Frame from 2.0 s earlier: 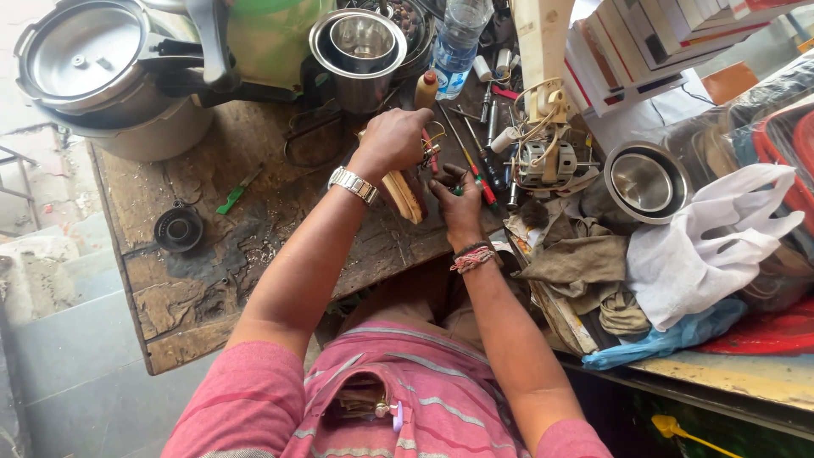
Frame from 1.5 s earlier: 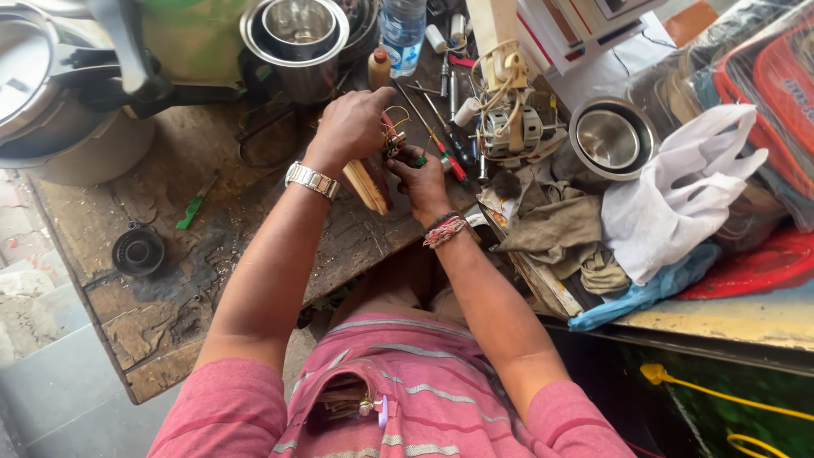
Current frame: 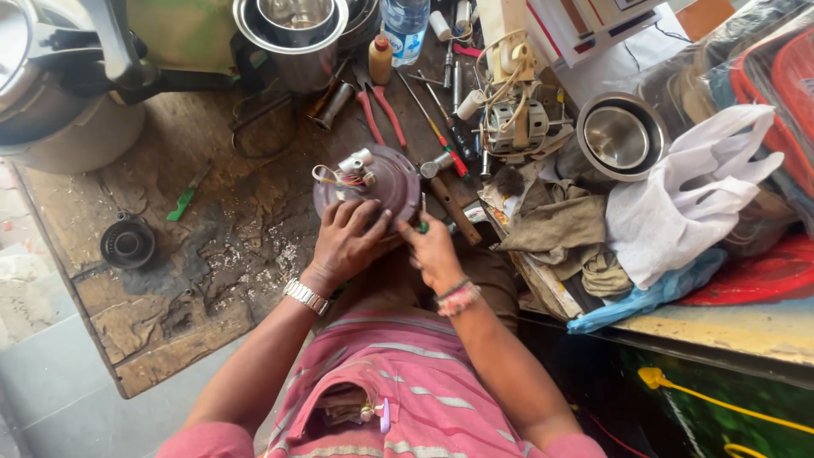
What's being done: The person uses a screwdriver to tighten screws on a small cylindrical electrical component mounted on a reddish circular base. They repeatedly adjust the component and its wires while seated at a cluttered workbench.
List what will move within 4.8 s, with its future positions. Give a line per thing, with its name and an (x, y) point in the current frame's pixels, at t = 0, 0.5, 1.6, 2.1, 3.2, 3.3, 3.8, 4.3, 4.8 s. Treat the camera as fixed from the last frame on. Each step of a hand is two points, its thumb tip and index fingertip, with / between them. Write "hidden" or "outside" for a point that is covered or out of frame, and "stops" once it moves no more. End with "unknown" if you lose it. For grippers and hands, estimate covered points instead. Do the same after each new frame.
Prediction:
small green-handled screwdriver: (422, 219) (416, 199) (391, 193) (385, 187) (374, 182) (373, 178) (385, 183) (380, 185) (401, 185)
left hand: (394, 238)/(390, 211) (352, 202)/(356, 189) (367, 205)/(363, 203) (365, 214)/(358, 201) (353, 199)/(350, 193) (353, 198)/(349, 193) (353, 196)/(351, 188) (352, 194)/(348, 191) (351, 192)/(345, 193)
right hand: (399, 224)/(401, 219) (400, 195)/(411, 195) (378, 198)/(378, 191) (369, 199)/(370, 196) (364, 194)/(355, 178) (364, 191)/(352, 176) (366, 192)/(365, 181) (366, 187)/(371, 190) (385, 186)/(384, 184)

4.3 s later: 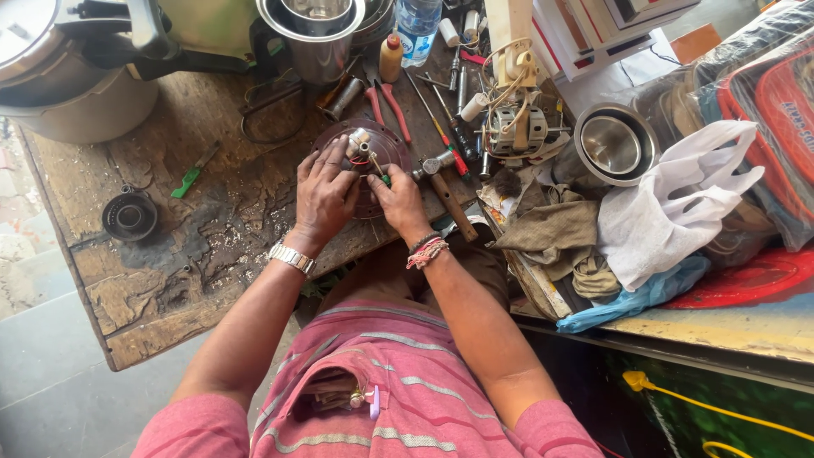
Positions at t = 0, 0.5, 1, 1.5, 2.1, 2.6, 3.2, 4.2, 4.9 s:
maroon round fan motor with wired component: (362, 167) (353, 167) (354, 167) (356, 167) (360, 166) (348, 184) (331, 192) (329, 192) (336, 192)
small green-handled screwdriver: (383, 176) (403, 177) (400, 176) (398, 178) (398, 178) (412, 187) (414, 210) stops
left hand: (356, 180)/(353, 177) (355, 178)/(349, 178) (356, 177)/(349, 176) (358, 176)/(351, 177) (360, 176)/(353, 177) (364, 181)/(360, 167) (367, 190)/(359, 189) stops
right hand: (369, 176)/(373, 180) (387, 177)/(386, 176) (386, 175)/(385, 174) (383, 176)/(382, 176) (382, 177)/(381, 176) (400, 184)/(395, 185) (402, 211)/(411, 196) (403, 216)/(411, 202) (403, 217)/(410, 203)

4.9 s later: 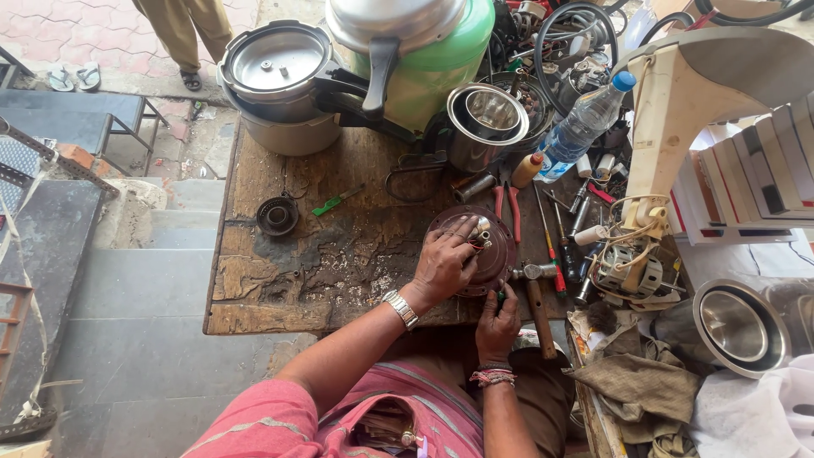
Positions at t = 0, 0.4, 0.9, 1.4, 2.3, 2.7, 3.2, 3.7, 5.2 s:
maroon round fan motor with wired component: (476, 249) (465, 245) (482, 245) (479, 245) (544, 267) stops
small green-handled screwdriver: (500, 294) (484, 287) (499, 289) (498, 286) (525, 333) (541, 361) (539, 364) (539, 363) (500, 318)
left hand: (473, 260)/(472, 250) (463, 254)/(466, 245) (472, 254)/(471, 247) (474, 253)/(470, 249) (259, 213)/(319, 196) (354, 214)/(415, 211) (351, 220)/(412, 215) (355, 221)/(415, 217) (221, 150)/(253, 121)
right hand: (491, 292)/(501, 283) (480, 288)/(489, 276) (488, 289)/(500, 278) (489, 288)/(500, 277) outside (560, 343)/(544, 332) (555, 345)/(542, 334) (554, 346)/(541, 335) (500, 299)/(492, 294)

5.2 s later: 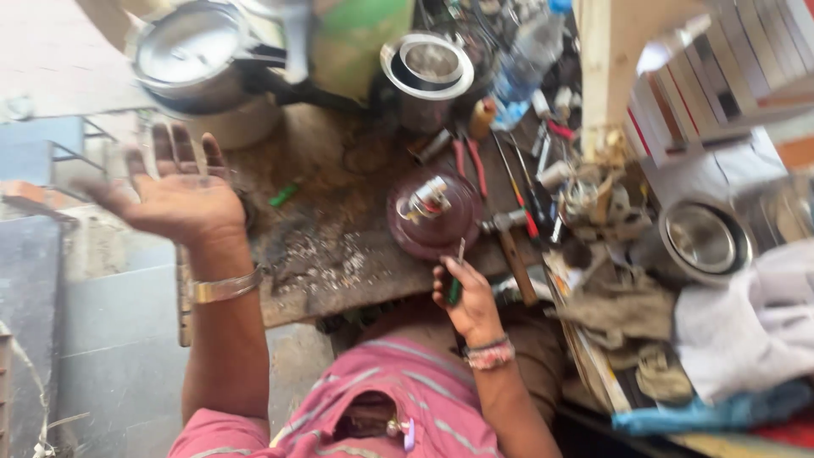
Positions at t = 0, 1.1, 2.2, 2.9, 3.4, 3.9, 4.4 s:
maroon round fan motor with wired component: (434, 215) (414, 229) (417, 214) stops
small green-handled screwdriver: (455, 282) (449, 276) (446, 243) (439, 256) stops
left hand: (87, 182)/(127, 141) (415, 235)/(414, 229) (417, 234)/(412, 231) (412, 223)/(408, 222) (414, 216)/(410, 217) (416, 216)/(412, 214) (418, 213)/(414, 211)
right hand: (451, 264)/(444, 261) (438, 261)/(438, 255) (433, 230)/(436, 233) (425, 253)/(426, 255) (424, 251)/(425, 254) (425, 251)/(426, 253) (423, 257)/(423, 250)

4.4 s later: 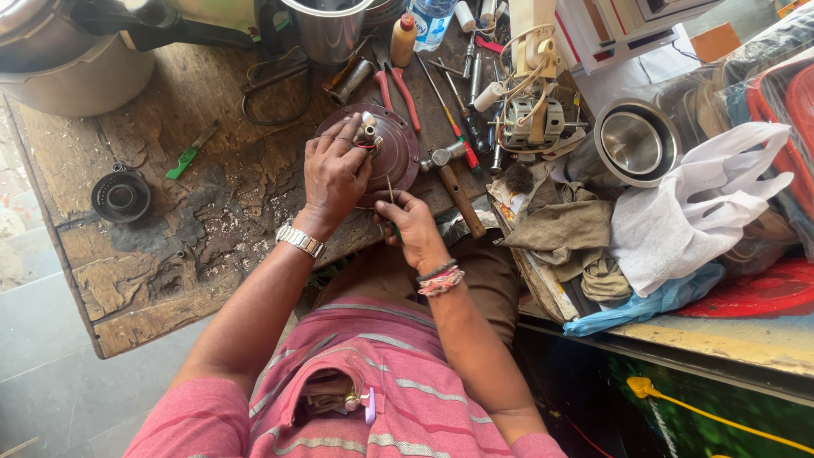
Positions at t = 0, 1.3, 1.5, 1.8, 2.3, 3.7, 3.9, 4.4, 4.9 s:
small green-handled screwdriver: (392, 200) (411, 175) (411, 175) (411, 175) (412, 173) (412, 174) (412, 174) (410, 172) (405, 170)
right hand: (379, 205)/(378, 197) (404, 172)/(406, 165) (403, 172)/(408, 166) (400, 169)/(415, 166) (410, 173)/(414, 166) (408, 174)/(409, 164) (408, 173)/(408, 163) (409, 170)/(408, 163) (420, 166)/(405, 165)

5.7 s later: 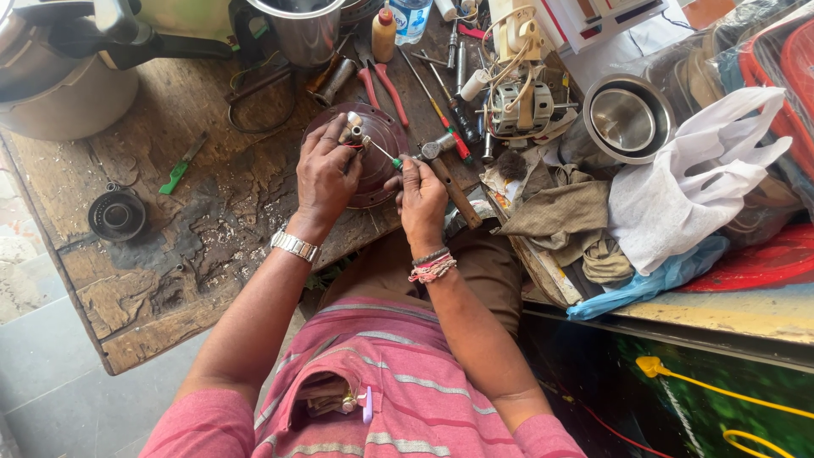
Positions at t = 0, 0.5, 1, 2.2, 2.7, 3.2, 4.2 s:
right hand: (408, 162)/(396, 160) (408, 165)/(394, 167) (411, 163)/(397, 166) (403, 172)/(413, 149) (399, 169)/(408, 153) (400, 169)/(401, 158) (400, 168)/(398, 161)

